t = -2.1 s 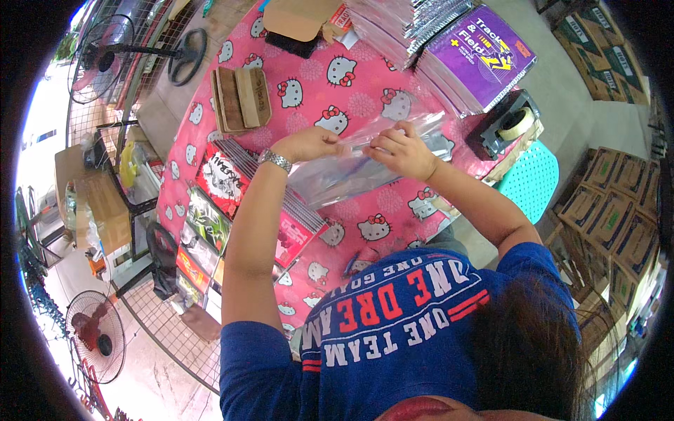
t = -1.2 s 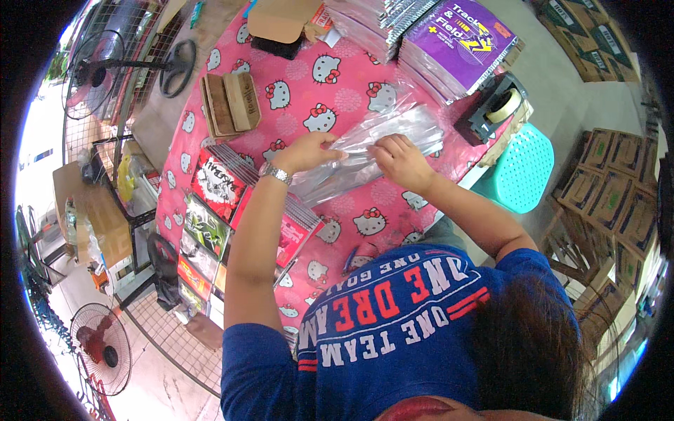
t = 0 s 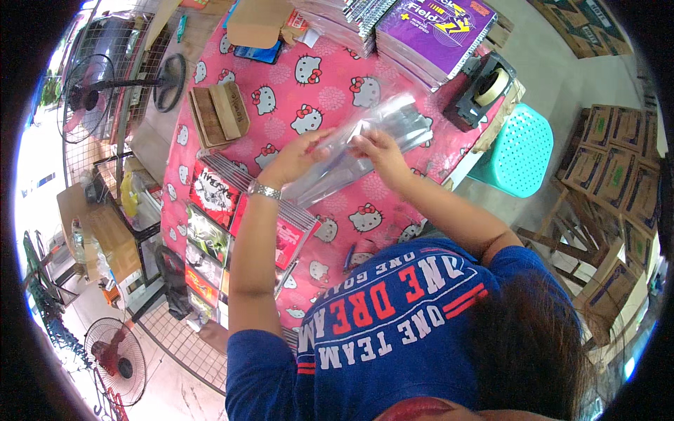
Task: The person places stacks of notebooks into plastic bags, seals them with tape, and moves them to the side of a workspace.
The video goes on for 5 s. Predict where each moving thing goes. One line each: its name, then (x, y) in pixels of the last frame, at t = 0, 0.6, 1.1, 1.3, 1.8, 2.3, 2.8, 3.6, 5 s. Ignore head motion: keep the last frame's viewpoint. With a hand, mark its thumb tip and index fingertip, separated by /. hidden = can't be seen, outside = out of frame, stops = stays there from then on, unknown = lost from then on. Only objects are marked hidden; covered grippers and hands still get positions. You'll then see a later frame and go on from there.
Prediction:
bundle of clear plastic sheets: (353, 151) (332, 135) (331, 133) (329, 133) (312, 132) (315, 125) (286, 110) (271, 111) (271, 111)
single clear plastic sheet: hidden hidden hidden hidden hidden (376, 124) (361, 135) (344, 152) (343, 139)
stack of spiral notebooks: hidden hidden hidden hidden hidden hidden hidden (253, 409) (280, 368)
left hand: (331, 156)/(328, 135) (295, 122)/(294, 122) (282, 107)/(282, 114) (290, 110)/(287, 110) (280, 121)/(277, 114) (280, 127)/(274, 131) (239, 108)/(227, 102) outside (286, 372)/(285, 364)
right hand: (357, 138)/(352, 142) (363, 93)/(367, 82) (361, 102)/(362, 92) (361, 93)/(368, 74) (360, 85)/(352, 78) (376, 113)/(372, 109) (387, 121)/(374, 110) (297, 138)/(297, 139) (285, 362)/(274, 344)

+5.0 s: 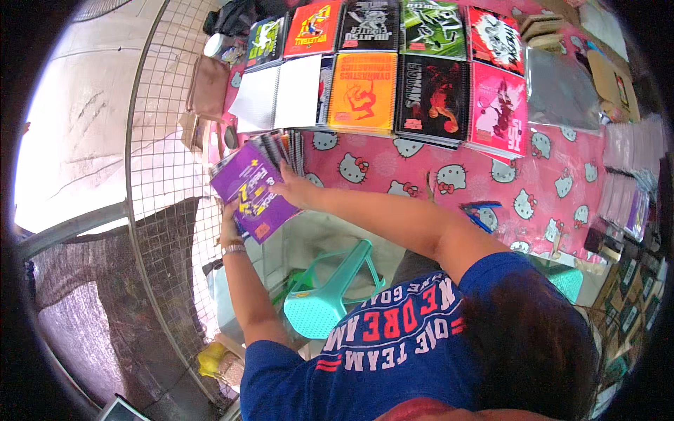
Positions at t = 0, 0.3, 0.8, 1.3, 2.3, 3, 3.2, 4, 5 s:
bundle of clear plastic sheets: (561, 89) (561, 89) (561, 89) (561, 89) (572, 120) (558, 154) (558, 153) (568, 159) (578, 67)
single clear plastic sheet: (553, 168) (553, 168) (553, 168) (553, 168) (571, 179) (540, 208) stops
stack of spiral notebooks: (255, 189) (264, 190) (619, 222) (591, 210) (654, 238) (579, 232) (567, 238) (561, 235) (555, 235)
left hand: (234, 199)/(239, 191) (231, 211)/(247, 172) (540, 184)/(539, 163) (538, 199)/(548, 175) (549, 215)/(553, 211) (526, 187)/(532, 179) (525, 185)/(533, 176) (532, 175)/(548, 168) (537, 61)/(540, 48)
right hand: (269, 191)/(280, 160) (318, 176)/(272, 170) (568, 223)/(580, 195) (555, 217)/(572, 192) (642, 226)/(644, 230) (576, 233)/(562, 235) (567, 238)/(557, 240) (561, 239)/(556, 243) (561, 242)/(556, 245)

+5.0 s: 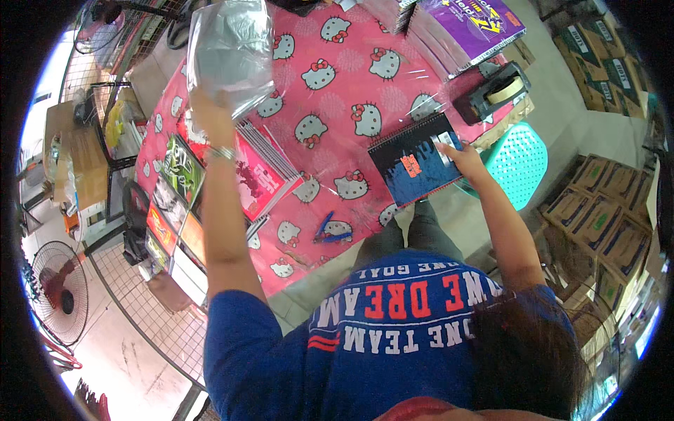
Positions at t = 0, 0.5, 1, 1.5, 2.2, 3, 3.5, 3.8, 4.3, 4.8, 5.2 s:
bundle of clear plastic sheets: (232, 53) (228, 104) stops
single clear plastic sheet: (348, 137) (345, 140) (353, 145) (358, 151) (364, 156) (366, 157) (361, 142) (357, 144) (360, 149) (360, 147) (375, 146)
stack of spiral notebooks: (417, 160) (455, 156) (382, 161) (380, 152) (374, 154) (379, 165) stops
left hand: (222, 100)/(210, 91) (390, 224)/(381, 190) (379, 214)/(351, 193) (358, 224)/(330, 215) (364, 237)/(368, 242) (338, 243)/(355, 238) (410, 212)/(395, 184) (398, 205)/(378, 180) (401, 213)/(383, 190) (392, 212)/(380, 190) (362, 163)/(350, 139)
right hand: (441, 146)/(447, 146) (488, 140)/(477, 145) (405, 145)/(418, 144) (398, 140)/(417, 145) (390, 140)/(416, 145) (435, 205)/(420, 188) (386, 89)/(377, 77) (338, 101)/(331, 86) (330, 143)/(350, 143) (346, 104)/(339, 98) (390, 170)/(384, 165)

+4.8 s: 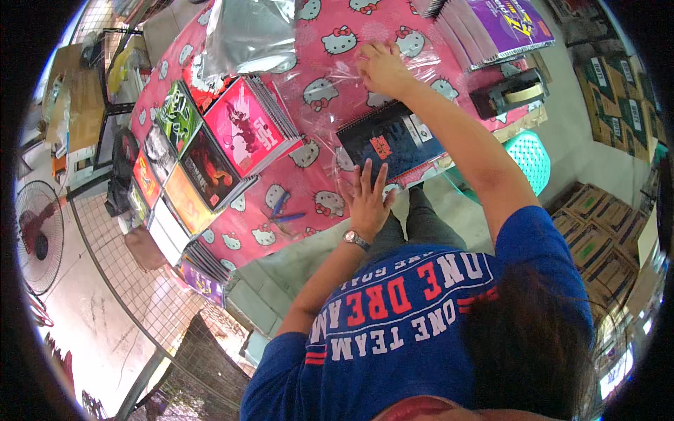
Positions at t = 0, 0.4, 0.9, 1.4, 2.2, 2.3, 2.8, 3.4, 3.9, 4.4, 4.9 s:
single clear plastic sheet: (371, 121) (390, 123) (392, 133) (391, 125) (372, 119) (372, 119) (377, 118) (376, 117) (371, 113) (366, 116) (383, 121)
left hand: (392, 191)/(384, 166) (372, 133)/(366, 105) (366, 198)/(366, 181) (344, 103)/(336, 90) (325, 75)/(318, 70) (320, 67)/(313, 65) (329, 90)/(326, 79) (354, 142)/(350, 133) (364, 167)/(355, 130) (392, 172)/(389, 160) (363, 143)/(353, 116)
right hand: (367, 74)/(361, 66) (399, 146)/(394, 140) (395, 145)/(389, 137) (395, 145)/(386, 134) (393, 144)/(390, 138) (395, 144)/(390, 137) (392, 144)/(385, 136) (394, 141)/(376, 117) (378, 137)/(357, 121) (378, 141)/(358, 116) (391, 94)/(385, 86)

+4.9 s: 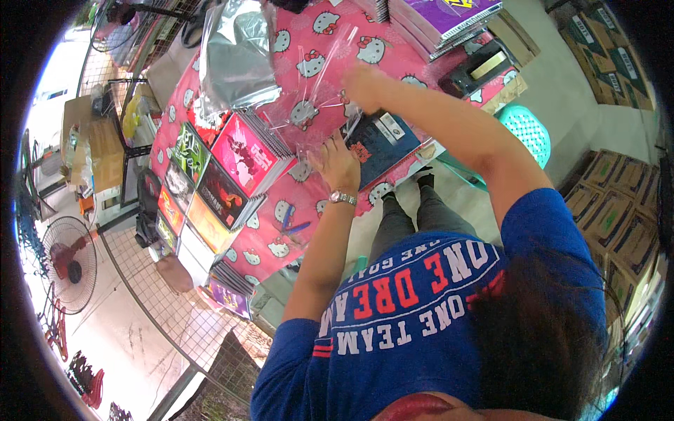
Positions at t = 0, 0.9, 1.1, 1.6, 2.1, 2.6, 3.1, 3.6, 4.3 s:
single clear plastic sheet: (360, 128) (362, 134) (369, 136) (378, 138) (366, 141) (362, 140) (364, 137) (362, 140) (354, 143)
left hand: (348, 152)/(333, 130) (351, 150)/(344, 132) (352, 148)/(346, 128) (349, 152)/(346, 129) (345, 156)/(342, 139) (353, 156)/(347, 148) (367, 162)/(348, 141) (367, 182)/(347, 149) (372, 183)/(349, 153)
right hand: (362, 103)/(355, 96) (308, 56)/(303, 36) (384, 142)/(378, 130) (408, 76)/(403, 68) (358, 196)/(350, 164) (363, 200)/(354, 168) (459, 89)/(457, 89) (426, 100)/(428, 103) (367, 151)/(366, 143)

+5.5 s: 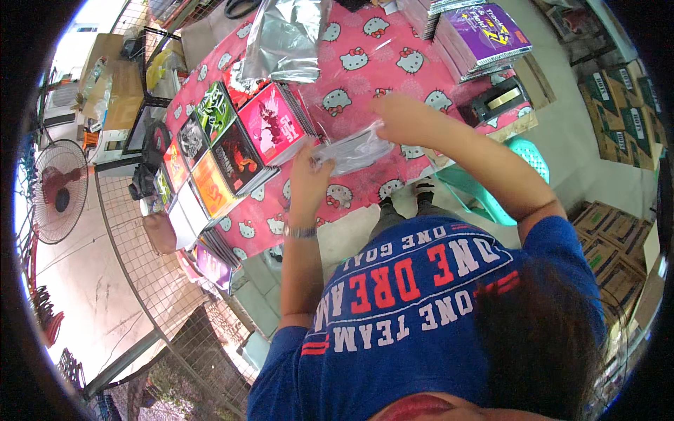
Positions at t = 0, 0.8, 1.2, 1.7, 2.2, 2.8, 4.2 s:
single clear plastic sheet: (353, 148) (351, 157) (344, 153) (349, 147) (350, 148) (339, 155) (352, 144)
stack of spiral notebooks: (353, 152) (351, 157) (345, 153) (349, 148) (350, 149) (339, 156) (352, 147)
left hand: (317, 163)/(305, 139) (345, 192)/(340, 188) (298, 163)/(298, 156) (359, 180)/(350, 159) (386, 195)/(368, 156) (382, 191)/(364, 155) (338, 152)/(328, 146)
right hand: (372, 131)/(373, 104) (398, 149)/(378, 133) (391, 172)/(369, 155) (400, 152)/(392, 129) (470, 116)/(469, 119) (350, 148)/(350, 140) (481, 109)/(477, 113)

